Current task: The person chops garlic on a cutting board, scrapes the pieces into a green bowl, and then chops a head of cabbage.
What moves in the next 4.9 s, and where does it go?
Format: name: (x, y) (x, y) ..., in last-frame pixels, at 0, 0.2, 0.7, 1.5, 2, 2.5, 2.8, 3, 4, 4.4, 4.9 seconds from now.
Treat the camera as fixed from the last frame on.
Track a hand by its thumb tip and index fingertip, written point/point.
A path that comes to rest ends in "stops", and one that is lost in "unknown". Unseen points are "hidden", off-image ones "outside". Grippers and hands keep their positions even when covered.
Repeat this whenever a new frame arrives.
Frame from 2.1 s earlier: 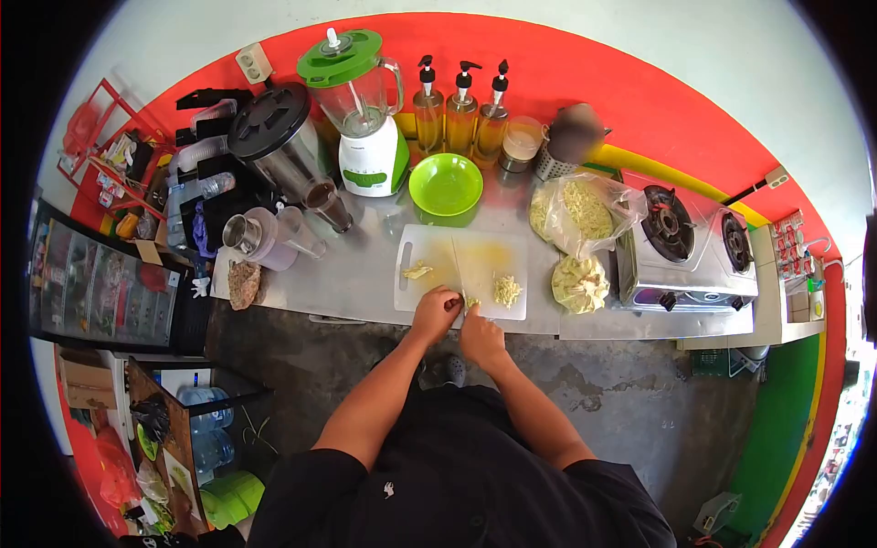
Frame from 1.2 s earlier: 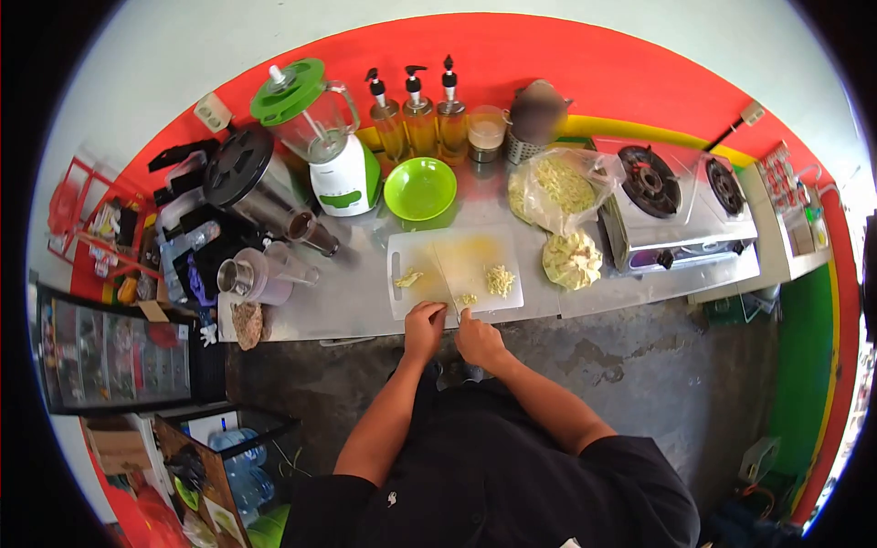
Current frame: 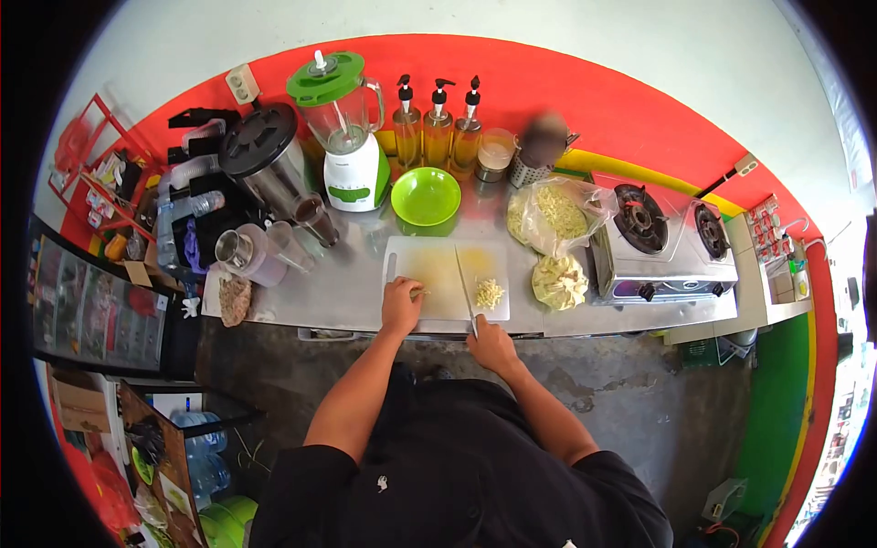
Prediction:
garlic slices: (417, 290) (447, 304) (448, 307) (457, 307) (457, 303) (456, 303) (455, 302) (454, 302) (451, 301) stops
left hand: (421, 293)/(420, 283) (449, 307)/(450, 298) (435, 301)/(432, 288) (453, 309)/(460, 302) stops

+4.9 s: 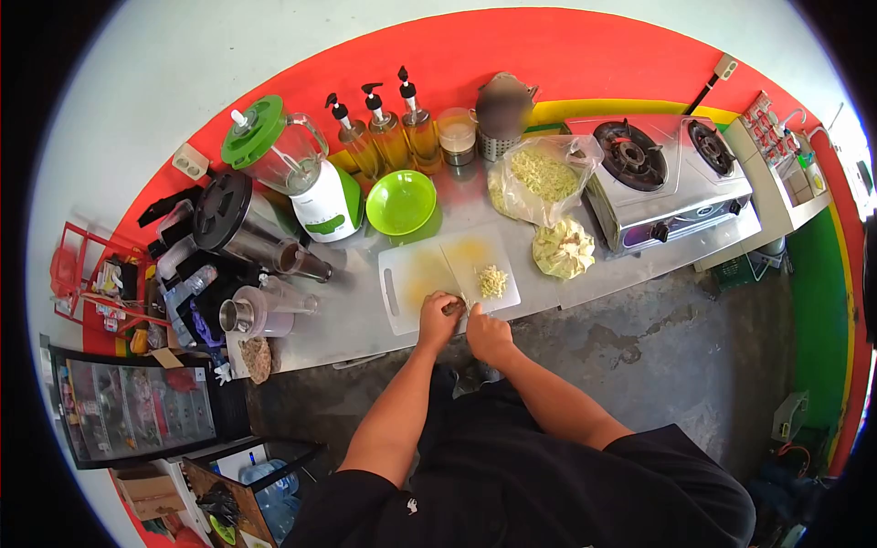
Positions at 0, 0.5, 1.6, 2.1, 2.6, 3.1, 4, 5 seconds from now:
right hand: (476, 328)/(481, 315) (475, 326)/(482, 312) (462, 324)/(475, 312) (465, 327)/(478, 316) (467, 330)/(475, 318) (463, 314)/(473, 306) (462, 326)/(472, 313) (462, 323)/(473, 309)

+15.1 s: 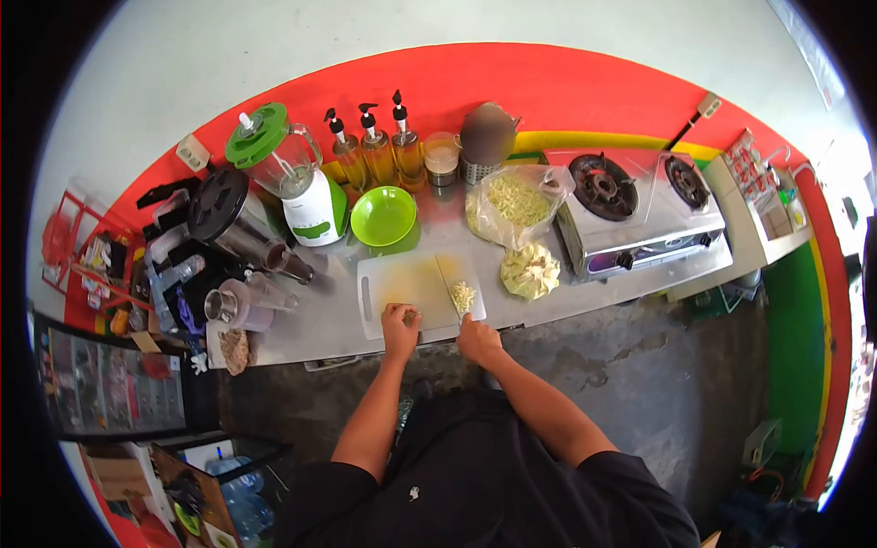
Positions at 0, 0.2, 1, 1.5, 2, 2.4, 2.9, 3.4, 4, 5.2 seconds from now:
kitchen knife: (449, 293) (443, 296) (416, 304) (414, 302) (414, 305) (416, 306) (410, 303) (409, 300) (412, 309) (409, 307)
right hand: (467, 327)/(472, 322) (459, 330)/(466, 321) (432, 339)/(439, 327) (429, 336)/(437, 323) (434, 345)/(438, 331) (434, 345)/(440, 335) (431, 344)/(437, 331) (427, 340)/(436, 328) (432, 348)/(437, 337) (425, 345)/(434, 333)

